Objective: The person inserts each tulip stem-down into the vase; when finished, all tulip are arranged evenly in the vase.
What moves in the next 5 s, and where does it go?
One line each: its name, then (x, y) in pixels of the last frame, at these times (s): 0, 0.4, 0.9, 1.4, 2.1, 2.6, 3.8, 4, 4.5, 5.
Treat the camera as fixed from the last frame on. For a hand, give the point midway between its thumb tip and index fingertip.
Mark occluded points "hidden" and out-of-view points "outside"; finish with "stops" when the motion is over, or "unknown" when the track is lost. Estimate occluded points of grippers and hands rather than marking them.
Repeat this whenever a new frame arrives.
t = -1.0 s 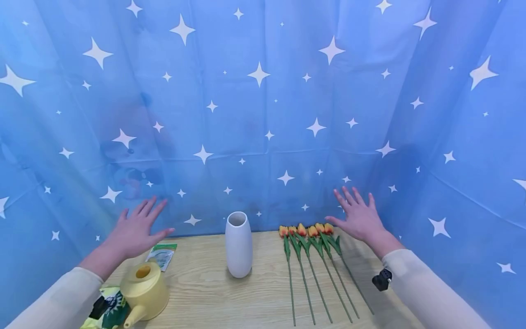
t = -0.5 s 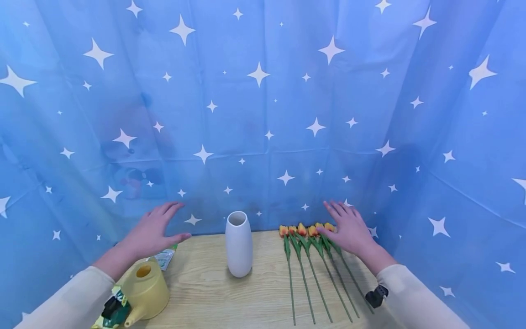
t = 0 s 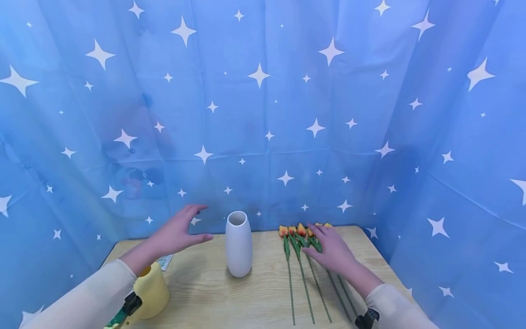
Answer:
orange-yellow artificial tulip: (288, 259) (288, 259) (288, 259) (288, 259) (288, 259) (288, 260) (281, 257) (281, 251) (285, 235) (291, 224)
left hand: (216, 221) (234, 225) (241, 225) (246, 224) stops
right hand: (311, 237) (301, 249) (294, 262) (291, 269) (293, 270) (294, 270) (291, 268) (290, 264) (291, 252) (294, 238)

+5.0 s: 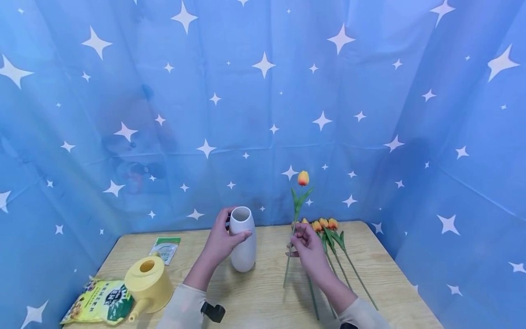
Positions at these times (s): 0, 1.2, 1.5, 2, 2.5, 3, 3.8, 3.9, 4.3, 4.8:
orange-yellow artificial tulip: (296, 220) (296, 176) (295, 168) (288, 163) (260, 171) (249, 180) (239, 187) (236, 189) (233, 195) (232, 205)
right hand: (299, 234) (294, 184) (294, 177) (285, 172) (261, 181) (252, 186) (245, 195) (244, 197) (242, 202) (241, 204)

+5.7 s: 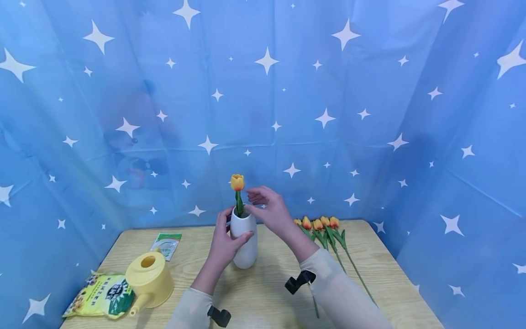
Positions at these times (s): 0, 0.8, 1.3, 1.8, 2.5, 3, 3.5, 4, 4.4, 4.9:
orange-yellow artificial tulip: (304, 253) (304, 253) (304, 253) (304, 253) (304, 253) (303, 254) (303, 254) (300, 253) (296, 253) (290, 249)
right hand: (252, 199) (292, 223) (307, 245) (311, 256) (312, 263) (311, 264) (311, 264) (309, 265) (306, 266) (302, 262)

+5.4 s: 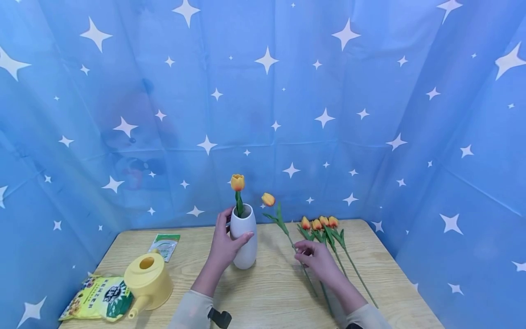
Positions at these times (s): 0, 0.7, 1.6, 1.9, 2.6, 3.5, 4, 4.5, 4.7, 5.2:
orange-yellow artificial tulip: (288, 236) (301, 227) (314, 210) (316, 202) (322, 181) (300, 163) (283, 167) (270, 171) (265, 174) (263, 177)
right hand: (301, 251) (301, 242) (305, 221) (307, 211) (306, 192) (288, 175) (274, 178) (262, 187) (260, 188) (258, 191)

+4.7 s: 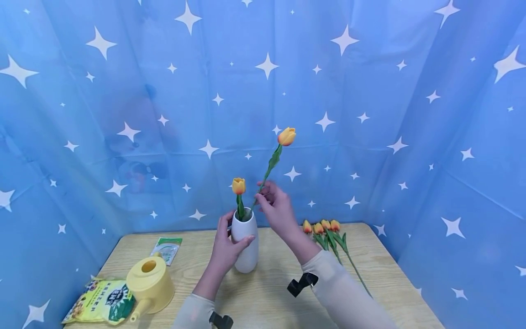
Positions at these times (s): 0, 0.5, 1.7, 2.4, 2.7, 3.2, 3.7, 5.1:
orange-yellow artificial tulip: (266, 177) (263, 181) (254, 196) (249, 205) stops
right hand: (261, 191) (259, 195) (256, 200) (252, 206) (253, 206) (252, 208) (263, 211) (321, 251)

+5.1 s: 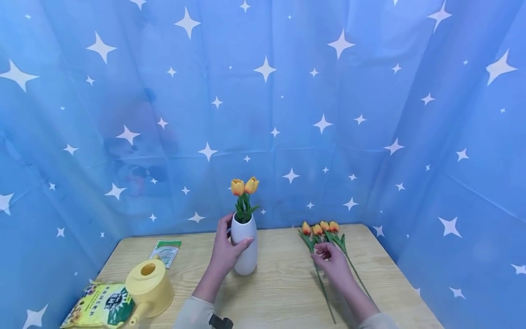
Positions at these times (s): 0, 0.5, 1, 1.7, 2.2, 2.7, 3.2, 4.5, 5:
orange-yellow artificial tulip: (313, 255) (313, 255) (313, 255) (313, 257) (313, 257) (313, 257) (307, 260) (309, 237) (309, 235)
right hand: (320, 252) (319, 262) (320, 263) (320, 265) (321, 267) (321, 269) (317, 271) (314, 253) (311, 249)

